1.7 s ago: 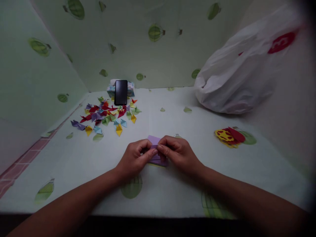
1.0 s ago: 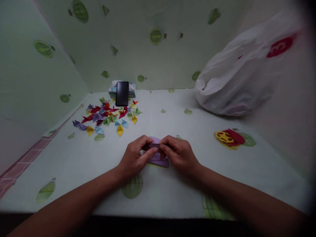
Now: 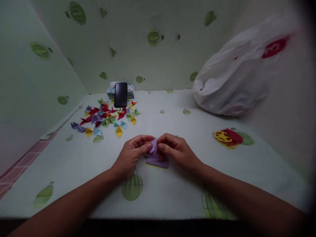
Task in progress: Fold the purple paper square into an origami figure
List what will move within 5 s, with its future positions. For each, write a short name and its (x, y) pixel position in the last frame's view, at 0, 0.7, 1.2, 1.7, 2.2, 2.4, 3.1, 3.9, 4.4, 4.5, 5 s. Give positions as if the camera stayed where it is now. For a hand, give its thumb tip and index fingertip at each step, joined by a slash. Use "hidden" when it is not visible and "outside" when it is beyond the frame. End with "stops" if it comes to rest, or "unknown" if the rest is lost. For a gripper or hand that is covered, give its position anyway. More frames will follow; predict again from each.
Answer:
folded purple origami paper: (154, 145) (155, 150) (155, 152) (156, 154) (157, 158) (156, 154) (154, 147) (154, 149) stops
left hand: (153, 143)/(154, 139) (156, 147)/(153, 151) (158, 151)/(156, 152) (158, 153)/(156, 156) (160, 156)/(156, 160) (159, 150)/(154, 155) (154, 144)/(154, 142) (154, 149)/(151, 147) (153, 149)/(152, 150) stops
right hand: (157, 145)/(158, 148) (157, 150)/(159, 152) (156, 149)/(158, 148) (158, 150)/(159, 153) (155, 148)/(160, 155) (155, 147)/(159, 150) (158, 149)/(159, 151) (158, 149)/(160, 153) stops

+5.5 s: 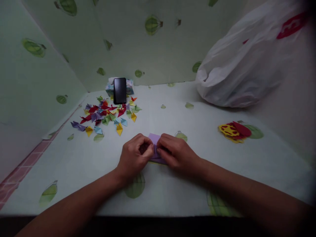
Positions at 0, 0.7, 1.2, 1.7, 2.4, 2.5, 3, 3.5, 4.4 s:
folded purple origami paper: (155, 149) (155, 147) (156, 147) (157, 146) (158, 149) (158, 150) (159, 151) (156, 146) (179, 197)
left hand: (150, 146)/(152, 149) (151, 144)/(153, 145) (153, 142)/(153, 147) (156, 145)/(155, 144) (156, 147)/(156, 149) (155, 147)/(156, 149) (156, 147)/(156, 149) (156, 147)/(155, 146) (178, 192)/(176, 189)
right hand: (159, 149)/(162, 154) (160, 147)/(161, 151) (160, 146)/(161, 150) (159, 144)/(162, 148) (158, 146)/(161, 151) (158, 146)/(161, 152) (156, 146)/(162, 152) (157, 147)/(160, 148) (187, 196)/(186, 209)

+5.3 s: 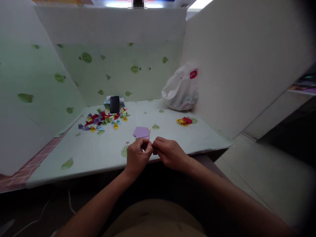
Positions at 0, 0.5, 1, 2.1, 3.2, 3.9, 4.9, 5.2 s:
folded purple origami paper: (153, 147) (153, 149) (153, 149) (153, 149) (155, 145) (153, 144) (148, 125) (141, 117)
left hand: (150, 144)/(150, 148) (150, 146)/(152, 148) (150, 146)/(151, 146) (150, 145)/(150, 146) (155, 142)/(156, 145) (157, 139)/(156, 141) (151, 123)/(149, 125) (141, 116)/(139, 119)
right hand: (156, 149)/(155, 153) (155, 148)/(157, 153) (155, 148)/(157, 151) (155, 147)/(156, 151) (155, 141)/(156, 144) (157, 140)/(157, 142) (151, 128)/(151, 129) (142, 117)/(142, 116)

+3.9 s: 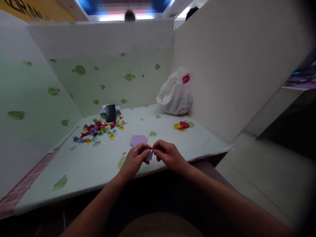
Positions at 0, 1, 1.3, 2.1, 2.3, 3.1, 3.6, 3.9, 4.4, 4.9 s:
folded purple origami paper: (150, 155) (143, 135) (137, 126) (137, 129) stops
left hand: (153, 150)/(153, 152) (146, 133)/(144, 135) (136, 125)/(135, 128) (136, 129)/(135, 132) stops
right hand: (153, 151)/(154, 153) (147, 137)/(147, 138) (137, 126)/(137, 125) (138, 128)/(139, 129) (138, 128)/(139, 128) (139, 130)/(139, 130) (139, 130)/(139, 129) (137, 130)/(138, 130) stops

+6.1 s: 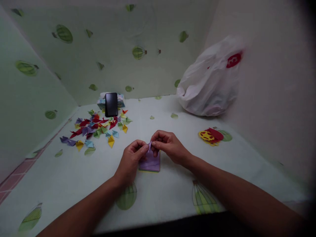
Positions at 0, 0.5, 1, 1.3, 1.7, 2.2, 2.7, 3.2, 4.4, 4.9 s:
folded purple origami paper: (149, 147) (147, 143) (142, 141) (141, 141) (140, 140) (136, 138) stops
stack of purple paper squares: (150, 161) (150, 161) (150, 161) (150, 161) (150, 161) (148, 160) (148, 160) (148, 158) (149, 155) (148, 153)
left hand: (150, 145)/(147, 149) (147, 143)/(144, 147) (142, 139)/(140, 143) (142, 139)/(139, 144) (141, 138)/(139, 144) (136, 136)/(135, 142) (135, 136)/(135, 142) (135, 135)/(135, 142) (137, 135)/(135, 142) (139, 135)/(135, 140)
right hand: (151, 144)/(153, 144) (152, 140)/(152, 138) (156, 132)/(167, 135) (156, 133)/(169, 137) (155, 135)/(169, 139) (147, 184)/(140, 148) (151, 171)/(139, 151) (150, 176)/(140, 152) (150, 164)/(142, 149) (144, 156)/(145, 141)

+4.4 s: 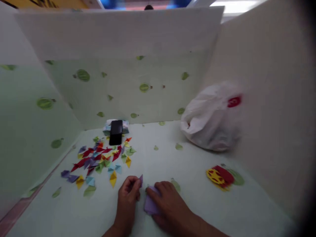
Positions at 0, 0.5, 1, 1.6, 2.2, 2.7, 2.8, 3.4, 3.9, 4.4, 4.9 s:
folded purple origami paper: (141, 180) (142, 180) (152, 194) (154, 196) (154, 195) (154, 196) (154, 195) (155, 195) (155, 192) stops
stack of purple paper squares: (154, 201) (154, 202) (159, 209) stops
left hand: (142, 179)/(140, 184) (144, 180)/(140, 182) (149, 192)/(148, 195) (153, 195)/(153, 200) (154, 193)/(155, 196) (153, 196)/(151, 198) (154, 196)/(152, 196) (157, 199)/(153, 196) (159, 199)/(154, 200) (156, 198)/(152, 197) (156, 197)/(151, 200)
right hand: (156, 215)/(146, 191) (149, 206)/(150, 183) (154, 196)/(151, 192) (155, 198)/(160, 200) (155, 197)/(156, 200) (154, 199)/(156, 200) (155, 196)/(156, 200) (154, 197)/(156, 198) (155, 194)/(158, 196) (156, 192)/(161, 197) (154, 194)/(158, 198)

